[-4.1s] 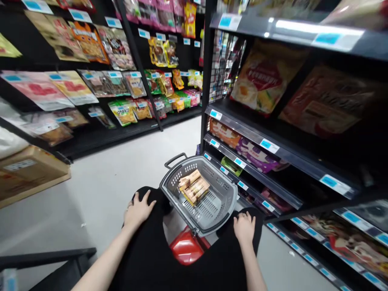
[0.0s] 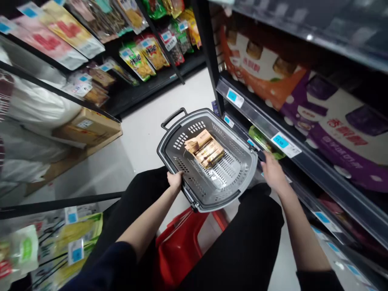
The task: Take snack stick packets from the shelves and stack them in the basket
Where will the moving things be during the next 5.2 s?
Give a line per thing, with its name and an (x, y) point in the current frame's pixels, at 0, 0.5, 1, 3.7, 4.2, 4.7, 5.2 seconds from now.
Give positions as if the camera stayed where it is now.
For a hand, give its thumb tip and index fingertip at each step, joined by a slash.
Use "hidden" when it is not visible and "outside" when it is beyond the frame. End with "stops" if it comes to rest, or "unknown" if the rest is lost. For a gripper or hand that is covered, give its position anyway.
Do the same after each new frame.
green snack stick packet: hidden hidden hidden hidden (212, 129) (251, 129) (242, 132)

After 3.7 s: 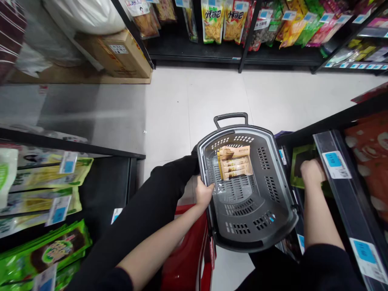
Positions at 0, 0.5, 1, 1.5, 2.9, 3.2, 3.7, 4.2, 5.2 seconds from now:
green snack stick packet: hidden (283, 169) (309, 186) (309, 191) hidden hidden hidden hidden hidden
right hand: (308, 160)/(312, 159) (280, 170)/(274, 161) (305, 185)/(312, 186) (304, 196)/(313, 194) unknown

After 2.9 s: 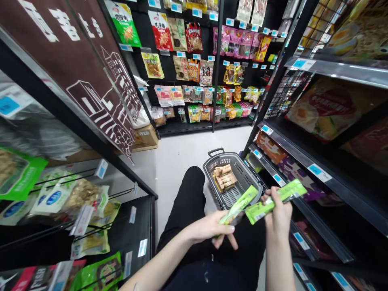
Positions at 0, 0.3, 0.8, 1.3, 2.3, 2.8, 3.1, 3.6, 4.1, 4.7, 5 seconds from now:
green snack stick packet: (239, 205) (242, 209) (250, 214) (244, 216) (246, 204) (246, 207) (248, 216) (252, 210) (248, 217) (227, 181) (221, 193)
green snack stick packet: (276, 201) (262, 219) (266, 211) (273, 196) (263, 196) (268, 193) (267, 194) (275, 195) (274, 207) (240, 188) (228, 189)
left hand: (237, 231)/(242, 220) (241, 211)/(242, 216) (243, 231)/(238, 228) (235, 215)/(239, 226) (232, 222)/(232, 215) (227, 203)/(233, 217) (232, 223)/(232, 217) (234, 220)/(234, 213) (233, 222)/(237, 229) (235, 178)/(232, 184) (215, 155)/(215, 157)
right hand: (272, 188)/(273, 190) (254, 208)/(254, 204) (250, 202)/(255, 208) (261, 185)/(264, 187) (251, 188)/(256, 192) (255, 184)/(261, 185) (262, 191)/(263, 186) (263, 191)/(266, 183) (261, 202)/(264, 202) (233, 184)/(234, 188) (226, 190)/(227, 192)

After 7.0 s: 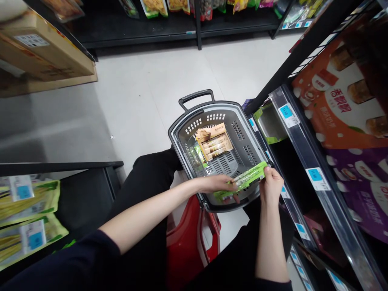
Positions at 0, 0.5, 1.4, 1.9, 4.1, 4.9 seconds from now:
green snack stick packet: (246, 178) (243, 164) (249, 172) (256, 167) hidden (200, 153)
green snack stick packet: hidden hidden (238, 160) (235, 148) (243, 149) (247, 174)
left hand: (239, 190)/(239, 195) (236, 178)/(232, 173) (238, 176)/(238, 176) (235, 178)/(234, 167) (230, 169)/(230, 162) (234, 190)/(231, 183)
right hand: (267, 167)/(263, 171) (243, 167)/(246, 164) (270, 165)/(271, 165) (267, 167)/(255, 159) (230, 166)/(230, 166) (257, 165)/(257, 166)

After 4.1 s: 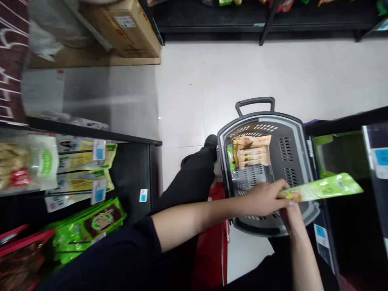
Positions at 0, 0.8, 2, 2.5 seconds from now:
green snack stick packet: (320, 189) (303, 212) (306, 217) (305, 202)
left hand: (295, 206)/(291, 194) (282, 224)/(279, 213) (293, 226)/(285, 215) (292, 220)/(286, 213)
right hand: (283, 194)/(278, 192) (324, 209)/(319, 208) (339, 217)/(336, 215) (306, 212)/(301, 200)

